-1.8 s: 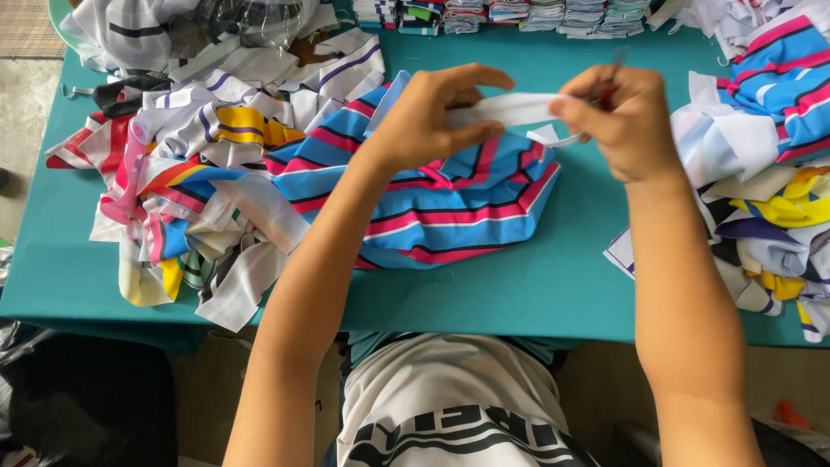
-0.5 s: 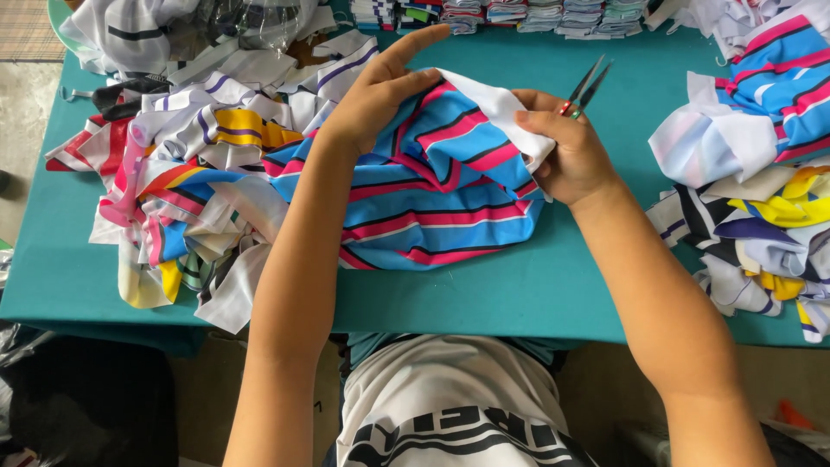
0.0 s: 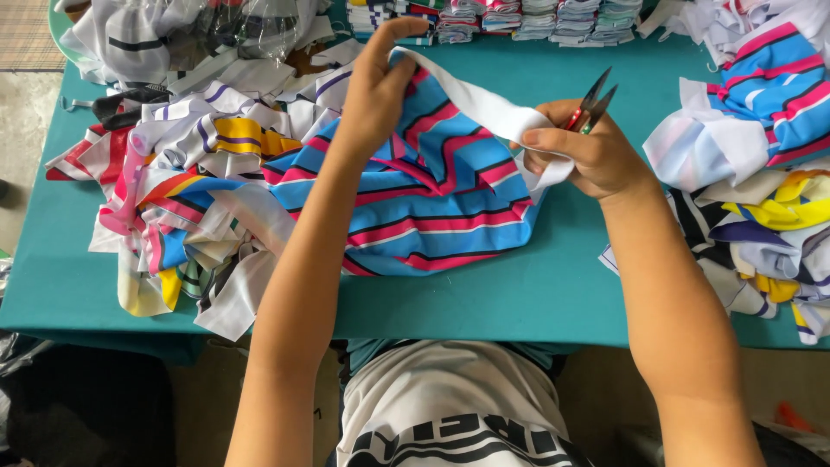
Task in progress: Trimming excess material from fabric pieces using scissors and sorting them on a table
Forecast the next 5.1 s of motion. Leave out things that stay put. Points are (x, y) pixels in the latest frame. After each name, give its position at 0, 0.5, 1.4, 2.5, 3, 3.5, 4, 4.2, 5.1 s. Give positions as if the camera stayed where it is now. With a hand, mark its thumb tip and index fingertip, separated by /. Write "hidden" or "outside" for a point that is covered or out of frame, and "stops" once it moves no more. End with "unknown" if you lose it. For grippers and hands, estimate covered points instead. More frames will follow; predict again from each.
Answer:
small thread snips with red and green handles: (589, 106) (611, 106) (540, 141) (565, 94) (538, 117) (551, 124) stops
left hand: (411, 60)/(426, 19) (490, 160)/(487, 135) (471, 105)/(493, 73) (480, 115)/(502, 92) (486, 134)/(506, 90) (492, 149)/(517, 105) (488, 157)/(519, 106) stops
right hand: (526, 139)/(512, 151) (544, 141)/(544, 137) (504, 173)/(527, 172) (557, 105)/(542, 105) (538, 106)/(543, 117) (508, 127)/(528, 141) (508, 130)/(521, 131) stops

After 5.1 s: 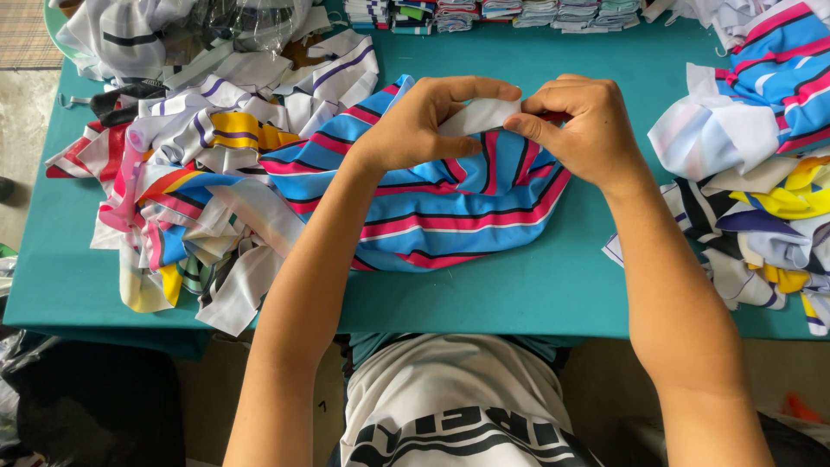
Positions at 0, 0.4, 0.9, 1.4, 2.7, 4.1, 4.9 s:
blue and pink striped fabric piece with white edges: (421, 189) (422, 190) (421, 189) (446, 150) (503, 144) (537, 100) (550, 78)
small thread snips with red and green handles: (550, 117) (548, 118) (550, 114) hidden (596, 115) hidden hidden
left hand: (483, 151)/(518, 97) (484, 152)/(518, 98) (482, 139)/(511, 82) (424, 57)/(423, 3) (409, 85)/(410, 67) (385, 61)/(415, 65) (473, 111)/(466, 86)
right hand: (501, 123)/(519, 124) (499, 125)/(519, 125) (531, 139)/(517, 122) (591, 114)/(599, 116) (564, 137)/(625, 143) (673, 24)/(712, 8) (502, 121)/(511, 99)

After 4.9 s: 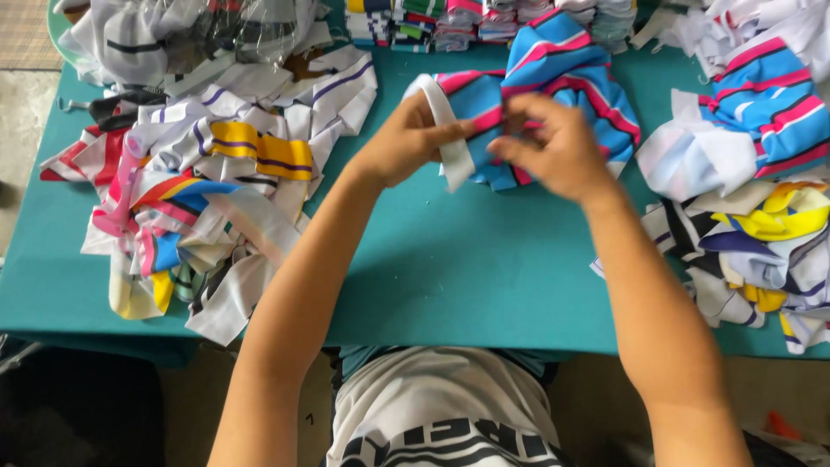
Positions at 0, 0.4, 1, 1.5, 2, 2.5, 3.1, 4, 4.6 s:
small thread snips with red and green handles: hidden (523, 115) (506, 129) (519, 122) (503, 132) (473, 137) (481, 137) stops
left hand: (471, 126)/(465, 101) (436, 98)/(422, 90) (448, 106)/(445, 57) (459, 116)/(474, 99) (449, 115)/(439, 72) (449, 114)/(436, 64) (464, 128)/(448, 63) (464, 127)/(447, 61) (468, 132)/(454, 66)
right hand: (499, 136)/(507, 115) (488, 121)/(500, 136) (477, 135)/(483, 138) (485, 125)/(487, 134) (484, 127)/(483, 140) (484, 125)/(460, 160) (486, 123)/(482, 163) stops

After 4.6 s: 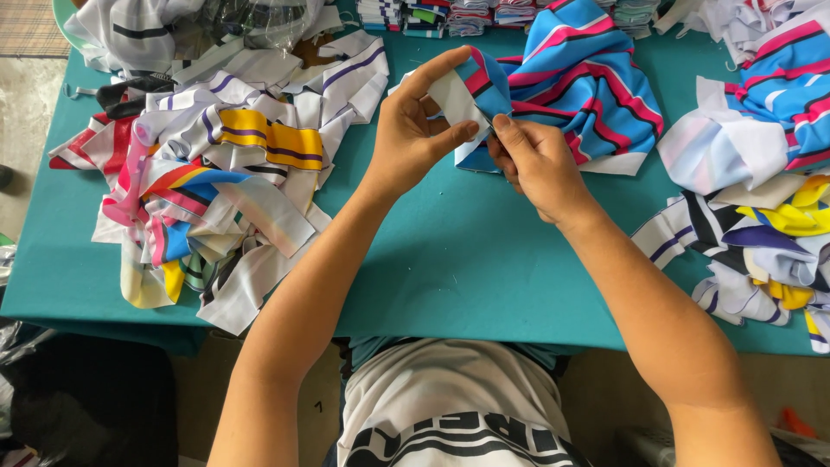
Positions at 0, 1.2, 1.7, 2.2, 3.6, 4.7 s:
left hand: (480, 125)/(466, 57) (484, 128)/(469, 57) (484, 130)/(469, 57) (490, 134)/(477, 60) (494, 140)/(485, 66) (497, 147)/(490, 69)
right hand: (498, 118)/(496, 159) (501, 117)/(496, 157) (501, 117)/(498, 156) (502, 117)/(498, 159) (503, 114)/(508, 157) (504, 114)/(518, 157)

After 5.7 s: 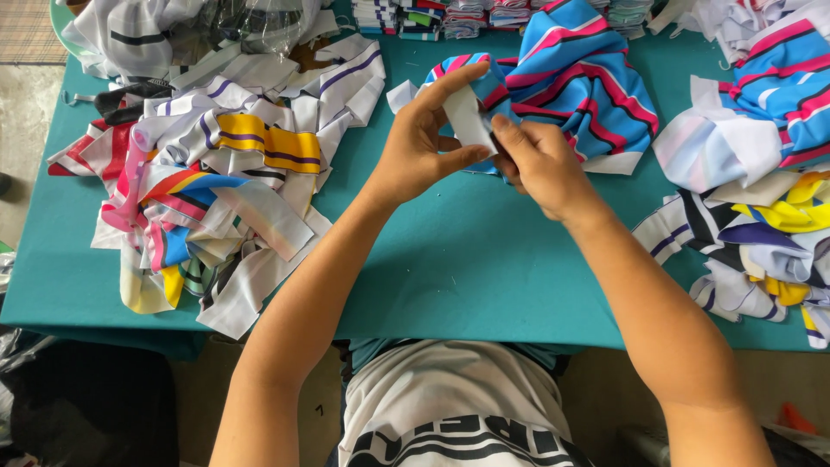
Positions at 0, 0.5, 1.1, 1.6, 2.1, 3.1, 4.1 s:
small thread snips with red and green handles: (498, 143) (536, 107) (558, 95) (564, 87) (495, 137) (498, 139) (500, 142)
left hand: (492, 151)/(485, 69) (504, 180)/(506, 87) (485, 121)/(462, 56) (482, 131)/(463, 56) (483, 131)/(448, 40) (494, 139)/(458, 44) (499, 144)/(458, 45)
right hand: (497, 123)/(500, 163) (510, 122)/(532, 129) (515, 103)/(522, 109) (543, 85)/(529, 99) (509, 123)/(501, 172) (503, 117)/(504, 163) (504, 117)/(509, 161)

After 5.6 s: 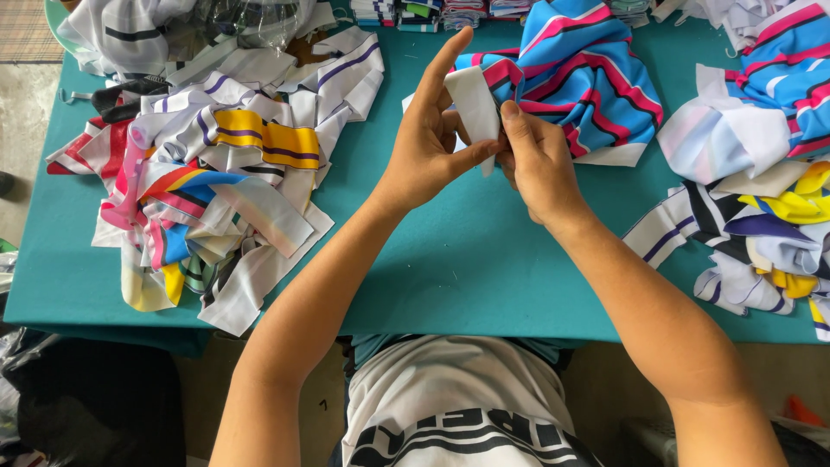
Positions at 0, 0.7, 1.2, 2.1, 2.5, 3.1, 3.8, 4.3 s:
small thread snips with red and green handles: (502, 132) (504, 131) (503, 129) (506, 126) (503, 116) (538, 100) (582, 80) (542, 95)
left hand: (502, 144)/(461, 40) (506, 148)/(464, 40) (508, 154)/(469, 42) (508, 160)/(483, 46) (507, 165)/(488, 50) (498, 158)/(475, 48) (471, 101)/(471, 48) (468, 103)/(464, 55)
right hand: (510, 106)/(508, 154) (511, 104)/(507, 152) (513, 103)/(512, 153) (517, 100)/(512, 151) (515, 101)/(511, 151) (520, 102)/(521, 148) (529, 98)/(541, 93) (505, 111)/(509, 96)

